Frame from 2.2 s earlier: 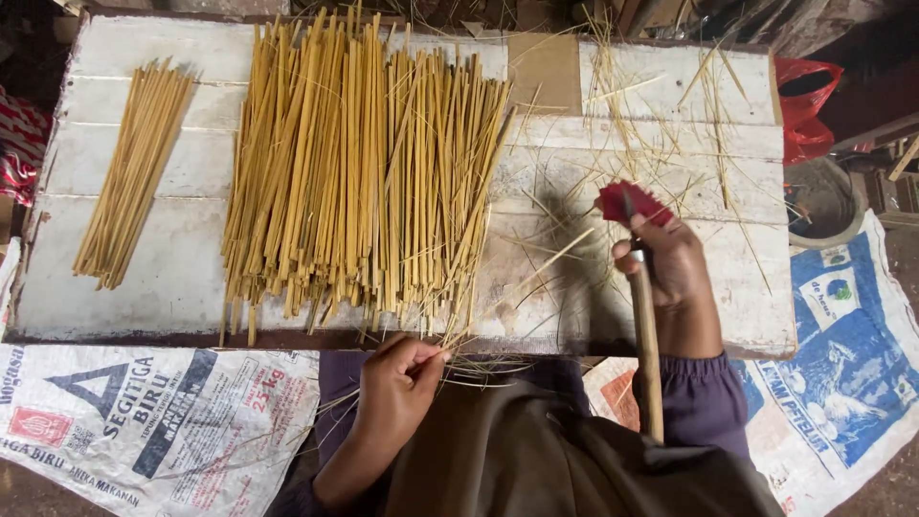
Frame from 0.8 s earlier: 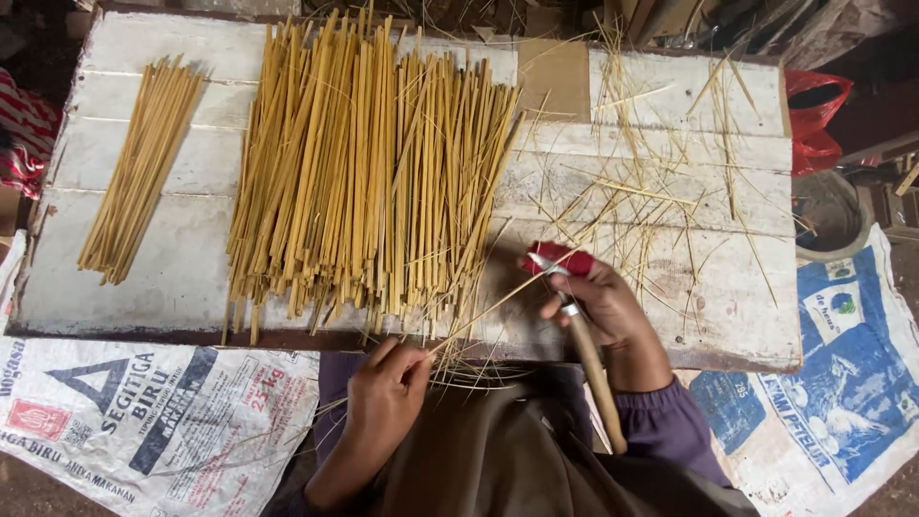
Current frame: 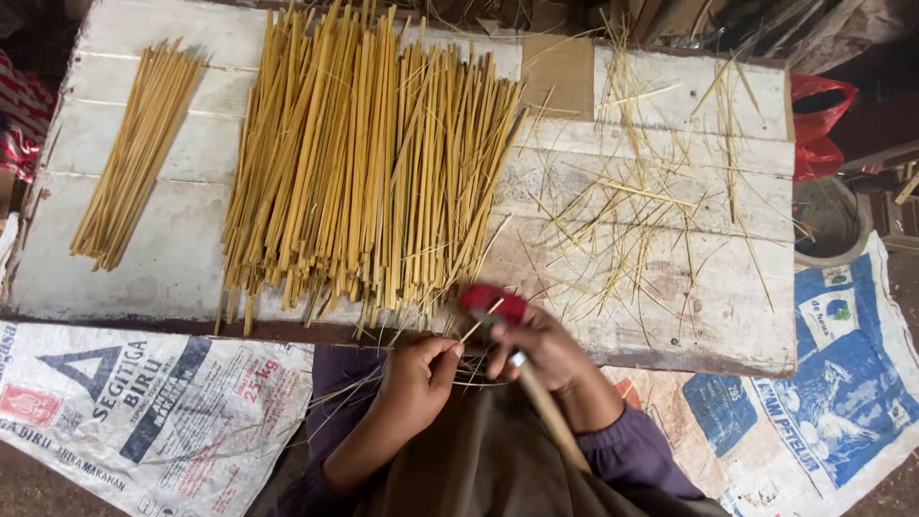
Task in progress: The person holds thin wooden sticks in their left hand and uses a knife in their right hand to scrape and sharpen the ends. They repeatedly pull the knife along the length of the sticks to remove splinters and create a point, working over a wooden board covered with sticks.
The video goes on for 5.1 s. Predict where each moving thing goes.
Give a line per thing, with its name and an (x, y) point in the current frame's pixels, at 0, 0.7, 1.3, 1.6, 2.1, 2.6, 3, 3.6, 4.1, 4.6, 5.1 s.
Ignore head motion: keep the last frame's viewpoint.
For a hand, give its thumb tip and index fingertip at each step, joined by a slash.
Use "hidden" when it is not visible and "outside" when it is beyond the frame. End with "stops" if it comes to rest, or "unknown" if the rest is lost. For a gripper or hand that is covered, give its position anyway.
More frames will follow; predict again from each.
knife with long wooden handle: (537, 391) (617, 359) (585, 369) (586, 366) (573, 368) (550, 373) (530, 389) (599, 347) (513, 381) (598, 334) (457, 363)
thin bamboo stick: (480, 323) (431, 344) (378, 367) (496, 315) (508, 300) (521, 285) (512, 286) (497, 317) (505, 284) (456, 300) (421, 263)
left hand: (459, 349)/(462, 349) (456, 334)/(476, 335) (415, 347)/(411, 344) (440, 364)/(451, 332) (444, 367)/(450, 357) (450, 357)/(454, 351) (450, 349)/(454, 348) (431, 374)/(434, 370) (437, 343)/(437, 341) (392, 364)/(395, 358) (358, 345)/(364, 337)
right hand: (492, 330)/(472, 296) (613, 284)/(603, 239) (592, 271)/(541, 263) (568, 282)/(548, 260) (540, 287)/(516, 271) (511, 308)/(493, 289) (489, 327)/(465, 302) (573, 266)/(551, 242) (469, 331)/(452, 313) (584, 244)/(571, 213) (394, 313)/(375, 299)

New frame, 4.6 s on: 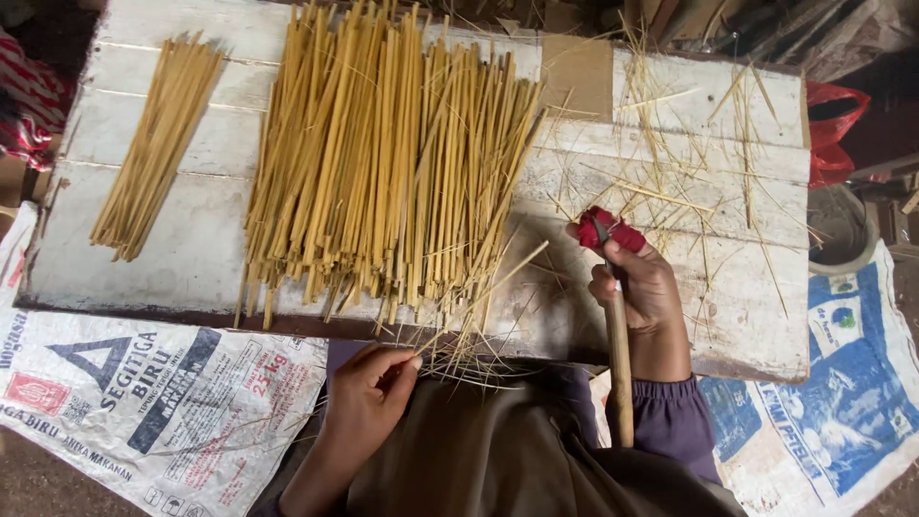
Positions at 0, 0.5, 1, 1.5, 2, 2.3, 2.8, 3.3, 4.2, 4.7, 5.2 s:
knife with long wooden handle: (619, 339) (482, 363) (547, 322) (556, 330) (398, 240) (365, 193) (391, 195) (503, 316) (601, 386) (601, 380) (623, 375)
thin bamboo stick: (478, 300) (447, 263) (451, 272) (473, 292) (261, 178) (217, 132) hidden hidden hidden hidden hidden
thin bamboo stick: hidden hidden hidden hidden hidden hidden hidden hidden hidden (554, 278) (549, 298)
left hand: (414, 363)/(417, 357) (382, 342)/(388, 335) (390, 349)/(397, 345) (406, 363)/(410, 360) (240, 251)/(233, 246) (208, 219)/(200, 214) (171, 202)/(117, 177) (81, 223)/(44, 222) (493, 245)/(485, 244) (484, 340)/(478, 315) (476, 364)/(480, 345)
right hand: (608, 248)/(594, 218) (420, 312)/(399, 297) (515, 233)/(504, 206) (524, 259)/(504, 242) (301, 151)/(287, 122) (246, 75)/(244, 64) (283, 88)/(273, 77) (463, 235)/(441, 212) (591, 314)/(585, 289) (578, 290)/(567, 274) (594, 284)/(573, 257)

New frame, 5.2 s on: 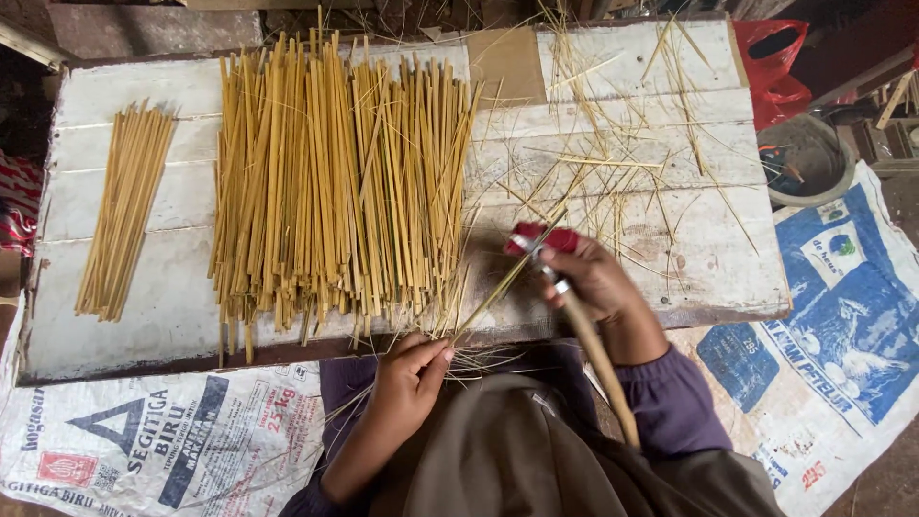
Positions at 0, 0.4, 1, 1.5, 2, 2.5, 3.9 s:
knife with long wooden handle: (587, 337) (513, 382) (547, 357) (546, 359) (557, 355) (573, 335) (523, 376)
thin bamboo stick: (508, 279) (513, 262) (511, 269) (503, 280) (499, 285) (496, 293) (503, 276)
left hand: (448, 355)/(452, 337) (457, 344)/(463, 344) (455, 350)/(460, 339) (452, 360)/(470, 354) (446, 363)/(454, 356) (444, 366)/(446, 353) (447, 354)/(448, 346)
right hand: (542, 255)/(521, 234) (466, 341)/(450, 325) (496, 299)/(472, 278) (497, 304)/(469, 282) (505, 289)/(478, 274) (529, 262)/(504, 249) (477, 329)/(454, 313)

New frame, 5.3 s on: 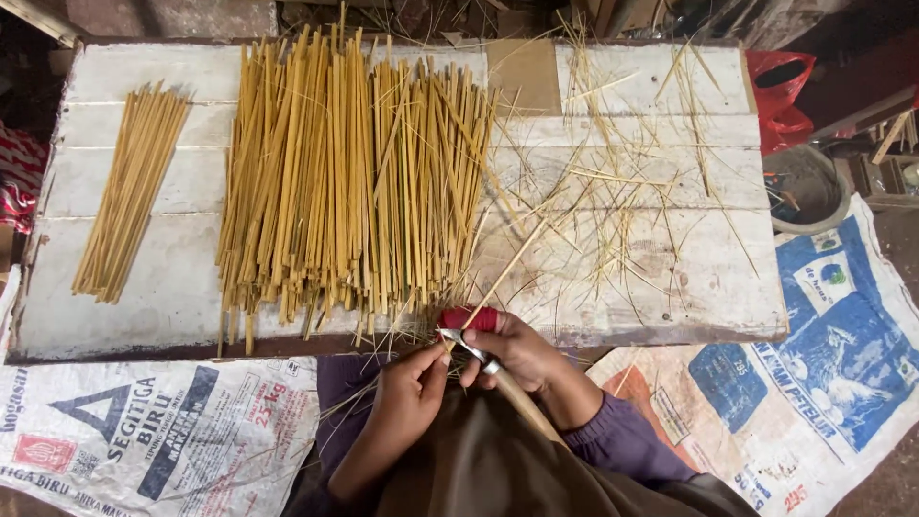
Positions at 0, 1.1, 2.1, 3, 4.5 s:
knife with long wooden handle: (508, 386) (515, 386) (533, 364) (555, 369) (606, 367)
thin bamboo stick: (497, 281) (492, 290) (466, 321) (477, 323) (528, 300)
left hand: (446, 361)/(448, 344) (441, 369)/(459, 360) (443, 351)/(446, 359) (456, 352)/(455, 350) (446, 376)/(440, 328)
right hand: (463, 337)/(444, 324) (471, 341)/(442, 316) (490, 303)/(470, 281) (513, 299)/(494, 280) (579, 283)/(568, 286)

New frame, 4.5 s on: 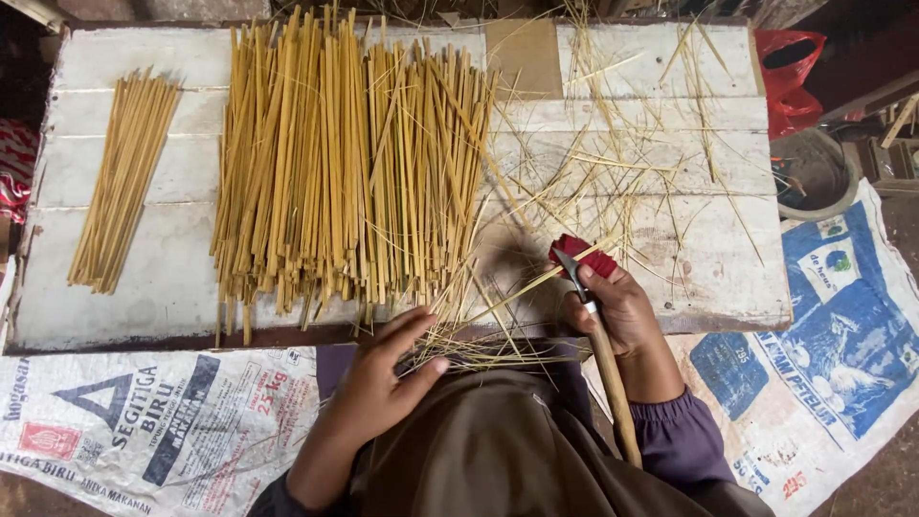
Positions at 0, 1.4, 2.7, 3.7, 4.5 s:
knife with long wooden handle: (606, 355) (548, 365) (586, 329) (511, 375) (507, 371)
thin bamboo stick: (528, 287) (508, 286) (502, 299) (499, 284) (476, 301)
left hand: (444, 364)/(438, 316) (455, 347)/(461, 342) (458, 355)/(462, 339) (447, 351)/(457, 341) (439, 348)/(443, 352)
right hand: (580, 271)/(569, 273) (502, 312)/(475, 280) (557, 248)/(538, 222) (472, 333)/(453, 319) (463, 329)/(440, 311)

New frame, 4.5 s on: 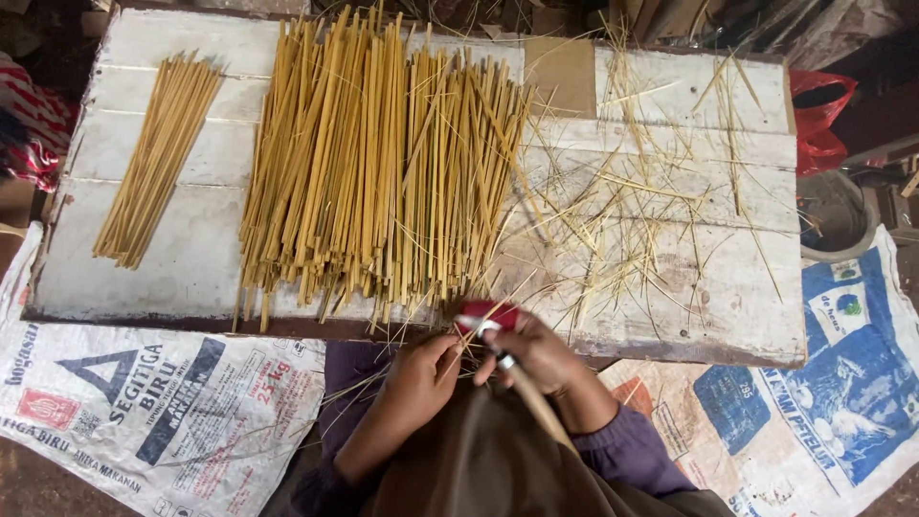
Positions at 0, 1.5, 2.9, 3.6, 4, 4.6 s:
knife with long wooden handle: (523, 382) (576, 376) (628, 354) (537, 387) (635, 349) (576, 365)
thin bamboo stick: (495, 309) (494, 336) (512, 302) (522, 290) (517, 317) (495, 316)
left hand: (455, 352)/(459, 357) (470, 366)/(469, 383) (436, 375)/(439, 369) (452, 360)/(456, 356) (433, 383)/(435, 382) (421, 381)/(425, 373)
right hand: (483, 336)/(460, 316) (544, 304)/(524, 274) (605, 260)/(589, 238) (499, 334)/(473, 311) (613, 261)/(601, 242) (540, 303)/(520, 281)

